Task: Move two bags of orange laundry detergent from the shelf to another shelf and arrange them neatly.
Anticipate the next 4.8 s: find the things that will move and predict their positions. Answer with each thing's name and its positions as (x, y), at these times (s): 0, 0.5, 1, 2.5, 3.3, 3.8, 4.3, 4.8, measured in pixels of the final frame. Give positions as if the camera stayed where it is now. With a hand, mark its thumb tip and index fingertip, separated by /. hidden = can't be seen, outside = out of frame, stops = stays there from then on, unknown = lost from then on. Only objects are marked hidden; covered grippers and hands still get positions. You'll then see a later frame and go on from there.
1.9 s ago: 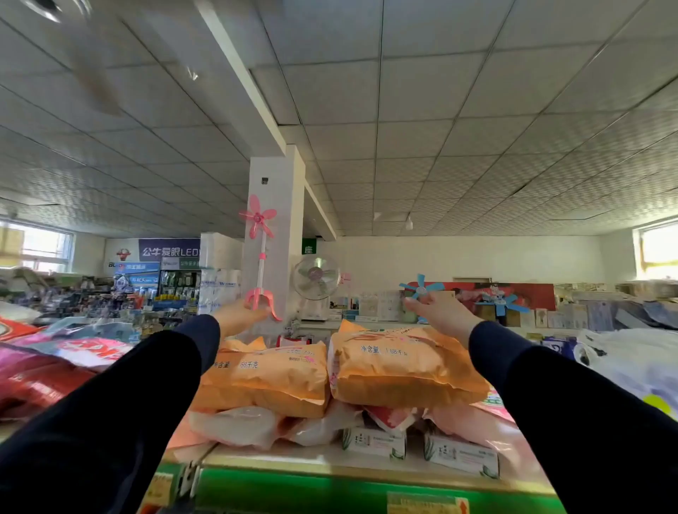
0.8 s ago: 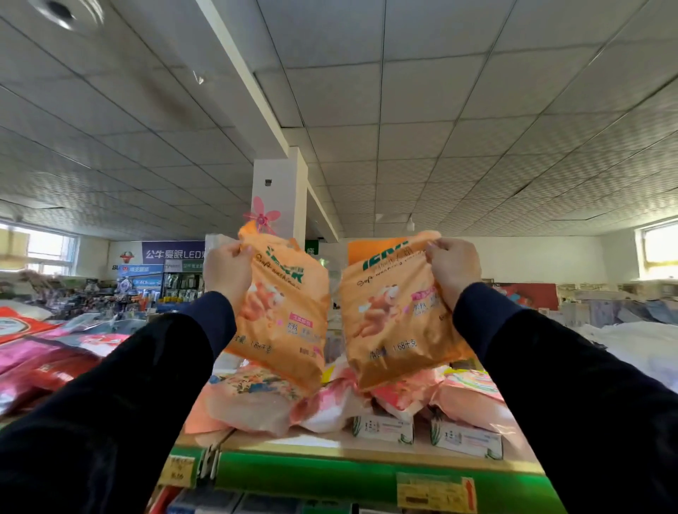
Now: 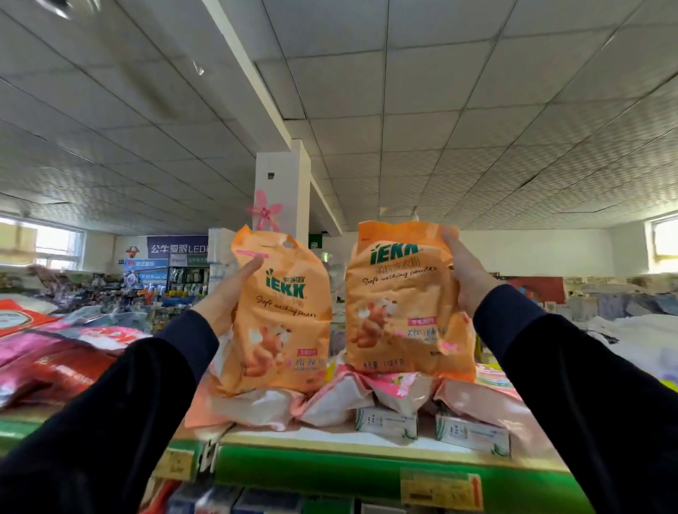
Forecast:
orange detergent bag: (278, 316) (282, 307) (284, 306) (135, 298) hidden hidden hidden hidden
orange detergent bag: (406, 301) (403, 283) (405, 282) (302, 267) hidden hidden hidden hidden
left hand: (270, 258)/(276, 274) (263, 261)/(268, 256) (278, 313)/(277, 309) (51, 237)/(51, 287) unknown
right hand: (437, 227)/(423, 258) (431, 220)/(422, 222) (423, 274)/(425, 275) (344, 255)/(332, 283) unknown

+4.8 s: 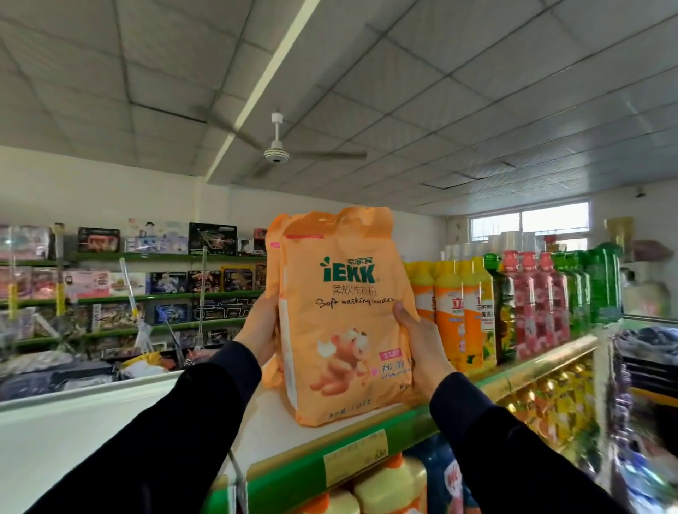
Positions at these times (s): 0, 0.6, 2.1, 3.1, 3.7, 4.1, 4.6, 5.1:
orange detergent bag: (273, 281) (288, 343) (297, 281) stops
orange detergent bag: (347, 316) (351, 318) (354, 320) (355, 319) (363, 317) (359, 318) (362, 318) (341, 312)
left hand: (288, 285)/(302, 286) (289, 246)/(311, 257) (305, 260)/(311, 253) (326, 296)/(292, 289) (340, 309)/(311, 307) (338, 308)/(304, 299) (330, 305)/(280, 284) (392, 335)/(377, 284)
right hand: (392, 306)/(385, 313) (406, 276)/(395, 287) (393, 271)/(380, 276) (398, 287)/(393, 287) (416, 306)/(402, 308) (415, 305)/(415, 299) (416, 302)/(421, 297) (491, 345)/(512, 311)

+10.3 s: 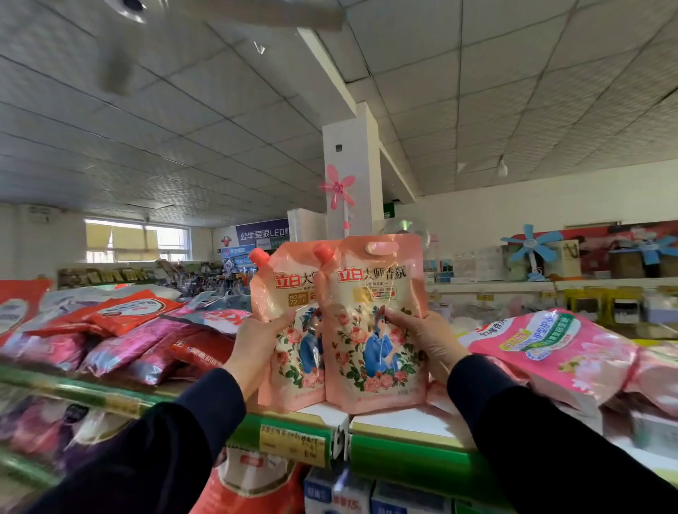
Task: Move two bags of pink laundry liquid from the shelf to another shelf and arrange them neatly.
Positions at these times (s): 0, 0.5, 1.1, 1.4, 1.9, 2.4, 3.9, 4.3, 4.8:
pink floral laundry liquid pouch: (374, 323) (353, 302) hidden hidden hidden hidden hidden hidden hidden
pink floral laundry liquid pouch: (292, 326) (223, 307) hidden hidden hidden hidden hidden hidden hidden
left hand: (296, 313)/(292, 313) (217, 281)/(209, 283) unknown
right hand: (385, 314)/(387, 320) (354, 291)/(354, 290) unknown

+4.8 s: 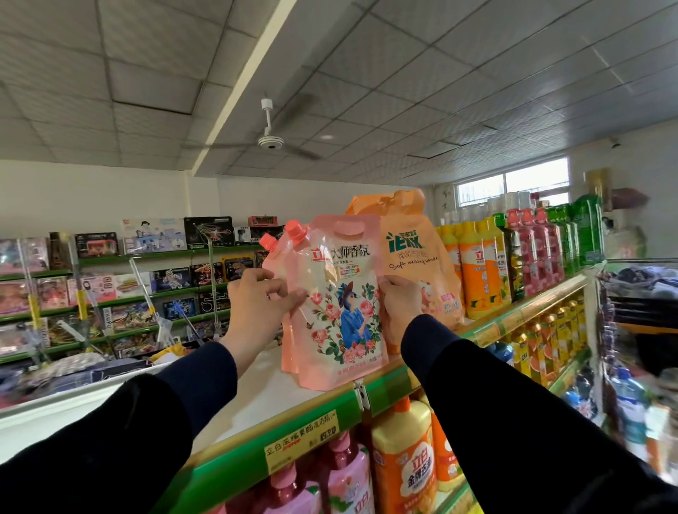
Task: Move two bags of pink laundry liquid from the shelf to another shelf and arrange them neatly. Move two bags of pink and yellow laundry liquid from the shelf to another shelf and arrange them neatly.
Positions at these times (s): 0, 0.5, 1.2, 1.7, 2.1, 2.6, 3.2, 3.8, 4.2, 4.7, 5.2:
pink floral laundry liquid pouch: (339, 302) (336, 303) (321, 311) stops
left hand: (304, 291)/(288, 308) (306, 291)/(294, 311) (323, 312)/(297, 281) (430, 413)/(399, 352) unknown
right hand: (380, 286)/(367, 283) (376, 283)/(369, 289) (397, 289)/(410, 287) (505, 418)/(548, 367) unknown

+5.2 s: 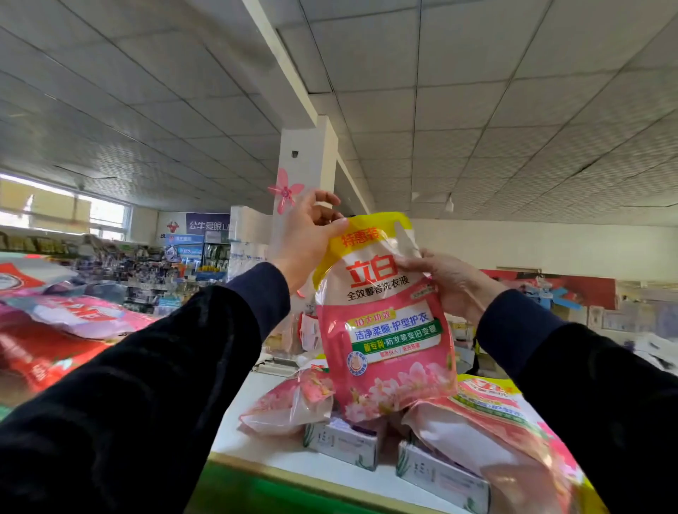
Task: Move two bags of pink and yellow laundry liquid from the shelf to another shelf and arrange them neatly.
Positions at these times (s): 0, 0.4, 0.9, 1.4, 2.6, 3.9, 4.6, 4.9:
pink and yellow laundry liquid pouch: (381, 318) (390, 313) (402, 308) (411, 313) (383, 313) hidden hidden hidden
pink and yellow laundry liquid pouch: (493, 435) (493, 435) (493, 435) (492, 436) (517, 354) hidden hidden hidden
left hand: (347, 224)/(338, 206) (362, 290)/(368, 291) (376, 262)/(372, 261) (386, 267)/(381, 262) (348, 255)/(345, 249) unknown
right hand: (391, 267)/(392, 263) (415, 251)/(426, 241) (507, 346)/(505, 337) (532, 387)/(533, 389) (520, 316)/(501, 320) unknown

